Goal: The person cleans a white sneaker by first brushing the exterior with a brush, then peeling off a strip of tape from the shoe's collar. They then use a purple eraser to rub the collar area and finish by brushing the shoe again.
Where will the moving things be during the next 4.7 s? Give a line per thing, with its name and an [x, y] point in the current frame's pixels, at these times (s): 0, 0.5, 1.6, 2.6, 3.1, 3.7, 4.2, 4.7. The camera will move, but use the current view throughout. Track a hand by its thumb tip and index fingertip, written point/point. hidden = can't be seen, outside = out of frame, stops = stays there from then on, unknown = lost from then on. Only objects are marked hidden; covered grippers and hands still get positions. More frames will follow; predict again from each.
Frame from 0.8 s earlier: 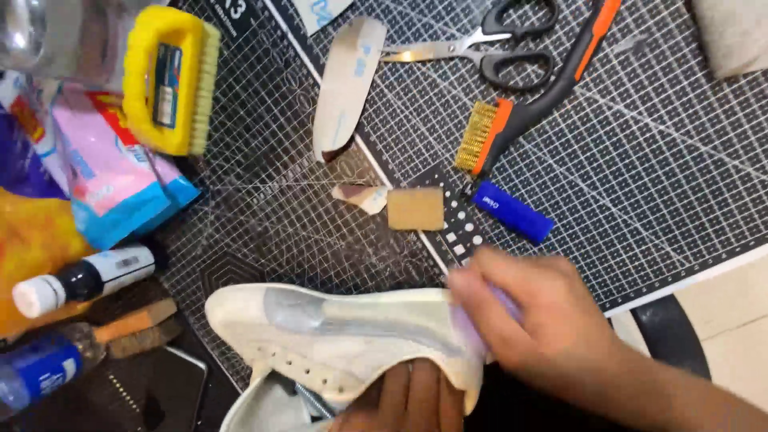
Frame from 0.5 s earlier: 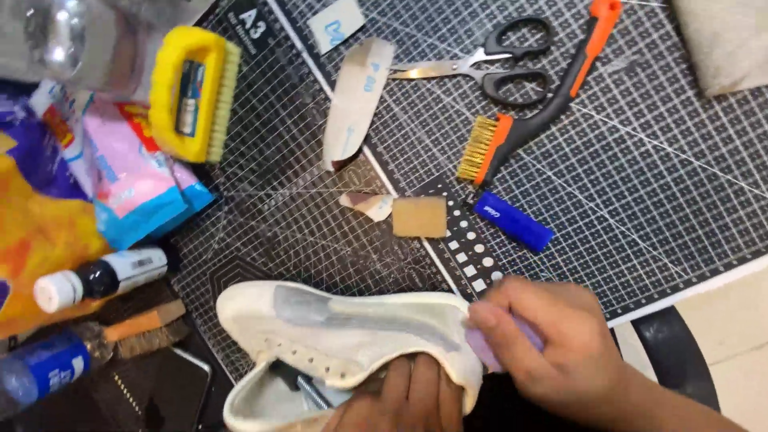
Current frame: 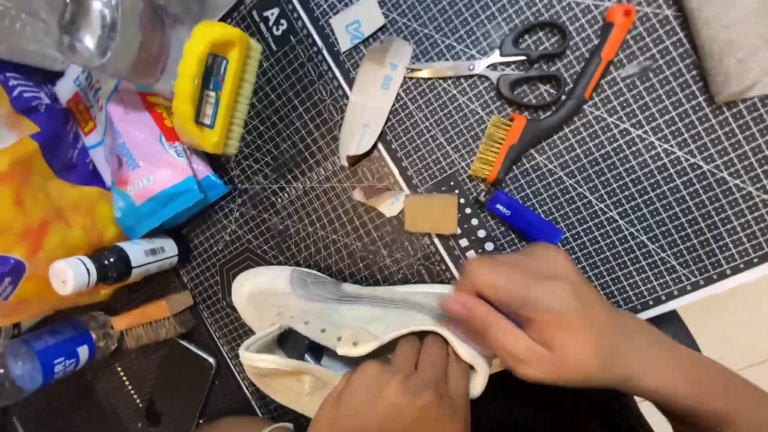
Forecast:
white sneaker with silver stripe: [354, 324] [338, 315] [373, 322] [381, 329] [387, 334] [400, 359] [391, 359] [385, 347]
purple eraser block: [489, 324] [469, 306] [497, 338] [506, 372] [494, 317] [508, 315] [495, 309] [516, 351]
left hand: [447, 369]/[453, 357] [433, 357]/[434, 365] [455, 372]/[451, 380] [451, 387]/[454, 386] [432, 420]/[457, 379] [456, 403]/[465, 380] [462, 394]/[467, 358] [450, 398]/[460, 353]
right hand: [449, 301]/[477, 323] [400, 298]/[422, 315] [515, 301]/[500, 317] [529, 348]/[521, 358] [552, 306]/[519, 311] [579, 313]/[542, 316] [543, 300]/[523, 316] [552, 355]/[546, 367]

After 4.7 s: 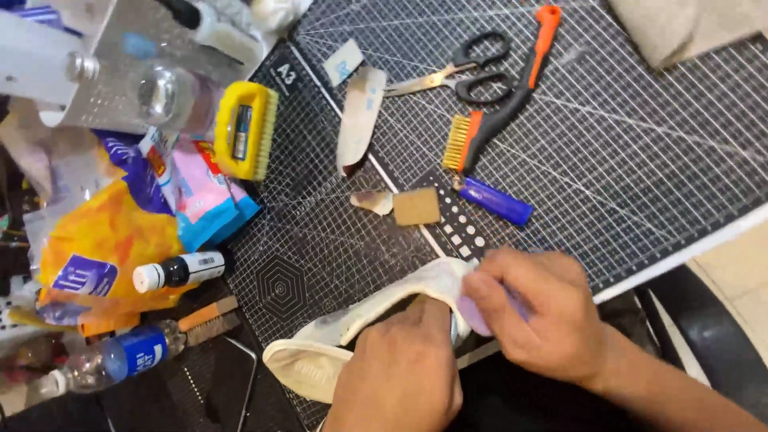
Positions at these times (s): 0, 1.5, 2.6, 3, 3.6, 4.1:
white sneaker with silver stripe: [372, 312] [336, 392] [332, 405] [343, 399] outside outside
purple eraser block: [486, 310] [514, 193] stops
orange and black wire brush: [510, 106] [544, 359] [535, 336] [668, 387] [523, 378] [562, 342]
left hand: [432, 356]/[438, 315] [424, 398]/[412, 350] [406, 421]/[407, 379] [412, 423]/[427, 424] outside outside
right hand: [470, 280]/[478, 298] [499, 400]/[484, 357] [488, 369]/[468, 335] outside/[612, 380] outside/[484, 404] [550, 397]/[531, 336]

